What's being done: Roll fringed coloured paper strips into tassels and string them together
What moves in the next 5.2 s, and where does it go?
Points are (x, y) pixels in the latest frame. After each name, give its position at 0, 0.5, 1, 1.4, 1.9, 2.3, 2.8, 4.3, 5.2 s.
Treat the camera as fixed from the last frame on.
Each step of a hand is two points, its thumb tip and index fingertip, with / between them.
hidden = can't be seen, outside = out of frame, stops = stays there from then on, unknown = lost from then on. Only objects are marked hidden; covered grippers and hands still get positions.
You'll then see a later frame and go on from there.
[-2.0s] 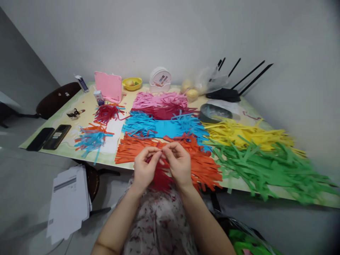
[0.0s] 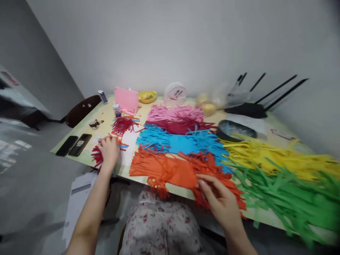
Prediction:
dark red paper tassel: (99, 154) (107, 149) stops
pink fringed paper strip: (175, 113) (178, 106) (178, 104) (179, 108) (178, 109) (180, 108) (181, 107) (175, 166) (190, 144)
left hand: (118, 142)/(118, 138) (178, 116)/(176, 114) (174, 115)/(174, 114) (180, 118)/(179, 116) (179, 118)/(177, 116) (179, 117)/(178, 116) (179, 108)/(179, 108) (164, 176)/(166, 175) (176, 140)/(177, 140)
right hand: (200, 180)/(196, 177) (177, 112)/(176, 109) (201, 108)/(202, 107) (183, 117)/(183, 115) (182, 116)/(183, 113) unknown

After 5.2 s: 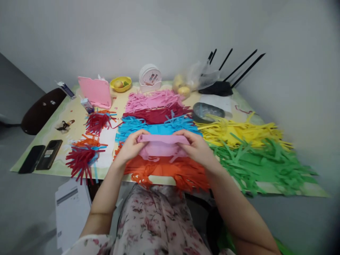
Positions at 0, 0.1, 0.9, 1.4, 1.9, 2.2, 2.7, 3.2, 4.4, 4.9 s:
pink fringed paper strip: (162, 145) (163, 145) (162, 145) (158, 152) (162, 151) (161, 150) (161, 149) (161, 150) (161, 153) (164, 153)
left hand: (149, 140)/(151, 140) (149, 141)/(154, 138) (137, 150)/(147, 157) (138, 155)/(146, 162) (159, 152)/(155, 156) (153, 149)/(151, 152) (148, 149)/(150, 154) (152, 152)/(151, 153) (152, 155)/(154, 152) (152, 154)/(159, 156)
right hand: (177, 143)/(170, 139) (177, 141)/(171, 138) (180, 145)/(178, 151) (165, 153)/(168, 156) (168, 151)/(172, 154) (171, 148)/(170, 149) (177, 150)/(174, 154) (173, 151)/(172, 153) stops

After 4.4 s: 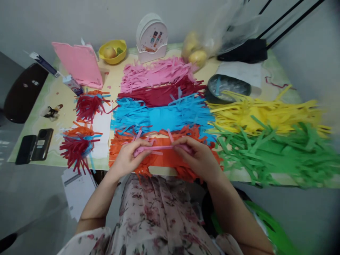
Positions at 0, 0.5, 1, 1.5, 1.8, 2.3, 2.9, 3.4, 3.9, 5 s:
pink fringed paper strip: (161, 147) (164, 150) (161, 152) (159, 147) (160, 148) (163, 160) (159, 150) (168, 146) (154, 117) (151, 128)
left hand: (149, 151)/(152, 146) (148, 152)/(157, 154) (155, 152)/(156, 153) (150, 148)/(153, 149) (148, 151)/(154, 153) (156, 160)/(161, 155) (149, 148)/(157, 148) (158, 129)/(163, 128) (143, 103)/(146, 105) (157, 119)/(158, 121)
right hand: (175, 147)/(172, 148) (176, 149)/(172, 147) (170, 152)/(162, 149) (172, 147)/(167, 147) (173, 148)/(170, 150) (178, 165)/(168, 171) (158, 156)/(159, 160) (162, 132)/(155, 130) (208, 77)/(203, 78) (216, 80)/(215, 80)

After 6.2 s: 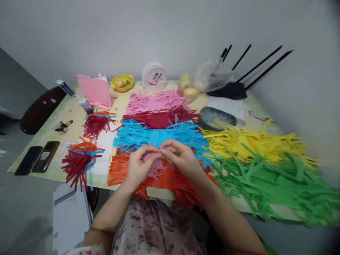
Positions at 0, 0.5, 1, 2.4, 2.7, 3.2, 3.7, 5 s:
pink fringed paper strip: (154, 164) (156, 167) (153, 164) (81, 126) (88, 127) (93, 126) stops
pink fringed paper strip: (156, 102) (156, 102) (156, 102) (156, 102) (156, 102) (158, 100) (159, 99) (103, 62)
left hand: (161, 153)/(159, 153) (161, 154)/(158, 150) (158, 154)/(157, 154) (94, 116)/(98, 116) (101, 125)/(104, 125) (157, 109)/(157, 107) (160, 109)/(158, 107) (88, 63)/(90, 61)
right hand: (159, 151)/(160, 150) (160, 151)/(161, 153) (158, 150)/(160, 151) (154, 143)/(154, 140) (165, 130)/(164, 132) (160, 110)/(161, 107) (163, 108)/(163, 104) (159, 98)/(160, 96)

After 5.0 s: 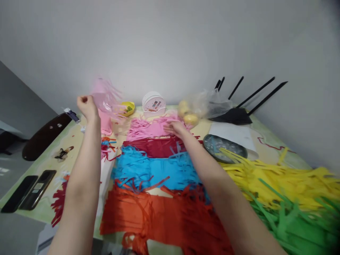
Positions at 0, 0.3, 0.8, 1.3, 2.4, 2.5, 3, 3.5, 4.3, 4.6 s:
pink fringed paper strip: (106, 98) (121, 136) (153, 202) (168, 232) (165, 230) (169, 231) (167, 228) (165, 226) (158, 237) (161, 238)
left hand: (93, 99)/(95, 97) (121, 144)/(120, 145) (136, 195)/(147, 187) (141, 203)/(154, 209) (152, 214)/(154, 198) (151, 212)/(156, 198) (162, 219)/(159, 213) (157, 213)/(151, 216) (147, 229)/(143, 227) (147, 227)/(145, 227)
right hand: (161, 125)/(162, 123) (162, 143)/(160, 137) (182, 201)/(165, 190) (194, 214)/(184, 218) (207, 227)/(185, 226) (203, 237)/(178, 204) (175, 213)/(180, 222) (180, 216)/(185, 218) (179, 232)/(177, 229) (180, 235)/(180, 235)

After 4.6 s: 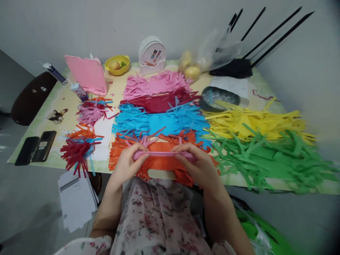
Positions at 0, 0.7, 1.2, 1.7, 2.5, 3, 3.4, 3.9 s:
pink fringed paper strip: (161, 154) (161, 156) (160, 157) (160, 162) (159, 158) (172, 139) (166, 140) (162, 142)
left hand: (149, 154)/(146, 156) (150, 155)/(150, 154) (150, 157)/(152, 155) (149, 162)/(153, 165) (152, 156)/(160, 155) (162, 143)/(167, 139) (152, 132)/(155, 133) (158, 131)/(159, 133)
right hand: (175, 155)/(175, 155) (175, 155)/(172, 152) (174, 157)/(170, 155) (178, 163)/(170, 165) (159, 162)/(159, 167) (168, 143)/(164, 142) (205, 81)/(205, 79) (198, 97)/(196, 97)

